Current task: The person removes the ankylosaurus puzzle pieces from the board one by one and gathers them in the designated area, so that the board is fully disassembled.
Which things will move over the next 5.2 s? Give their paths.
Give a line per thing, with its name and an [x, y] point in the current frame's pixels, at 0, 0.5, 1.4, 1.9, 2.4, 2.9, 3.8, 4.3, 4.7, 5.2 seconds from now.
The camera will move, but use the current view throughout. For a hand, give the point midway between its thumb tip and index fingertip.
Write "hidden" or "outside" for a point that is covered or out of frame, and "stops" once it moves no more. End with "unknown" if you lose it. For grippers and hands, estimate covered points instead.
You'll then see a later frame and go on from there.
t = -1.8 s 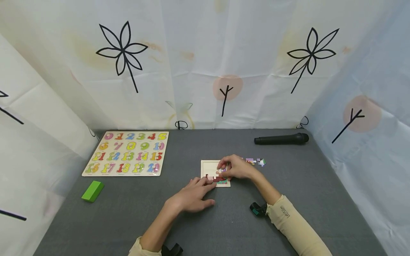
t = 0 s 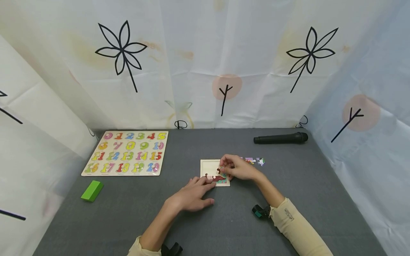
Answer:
purple and red edge puzzle piece: [223, 170] [233, 170] [261, 170] [263, 172] hidden hidden [265, 172] stops
left hand: [214, 194] [214, 194] [214, 195] [214, 195] [215, 195] [216, 197] [218, 204] stops
right hand: [220, 170] [230, 169] [259, 169] [261, 171] [257, 171] [239, 173] [207, 175] [206, 177] [208, 176] [211, 172]

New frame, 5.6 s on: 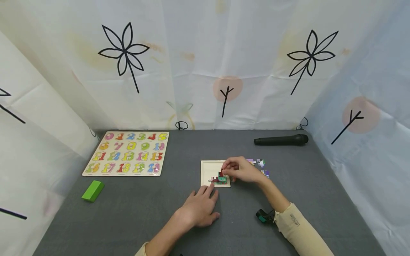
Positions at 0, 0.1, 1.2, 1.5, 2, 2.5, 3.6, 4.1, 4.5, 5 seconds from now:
red and green corner puzzle piece: [222, 177] [226, 176] [243, 181] stops
right hand: [222, 173] [226, 173] [242, 179] [243, 179] [240, 178] [233, 177] [212, 179] [211, 182] [212, 179] [218, 177]

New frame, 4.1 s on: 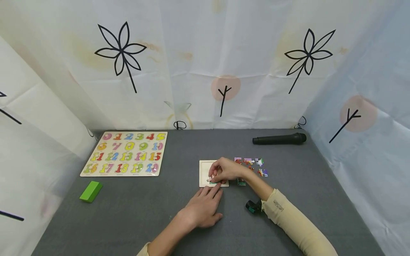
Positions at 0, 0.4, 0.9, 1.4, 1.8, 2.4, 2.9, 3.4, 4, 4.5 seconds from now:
red and green edge puzzle piece: [213, 179] [213, 179] [220, 178] [231, 178] [243, 181] [251, 181] [252, 181] [252, 181] [252, 181] hidden
right hand: [210, 181] [210, 179] [217, 176] [229, 177] [240, 181] [250, 181] [250, 181] [250, 182] [249, 181] [238, 181]

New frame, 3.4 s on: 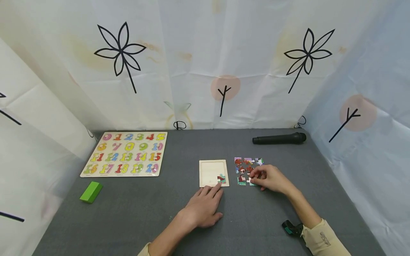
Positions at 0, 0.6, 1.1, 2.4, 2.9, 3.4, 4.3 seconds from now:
green corner puzzle piece with red tip: [222, 178] [222, 178] [222, 178] [222, 179] [222, 178] [234, 176] [261, 180]
left hand: [223, 204] [223, 204] [223, 204] [219, 200] [219, 199] [220, 199] [213, 199]
right hand: [250, 181] [249, 181] [238, 181] [218, 181] [219, 179] [232, 174] [259, 178]

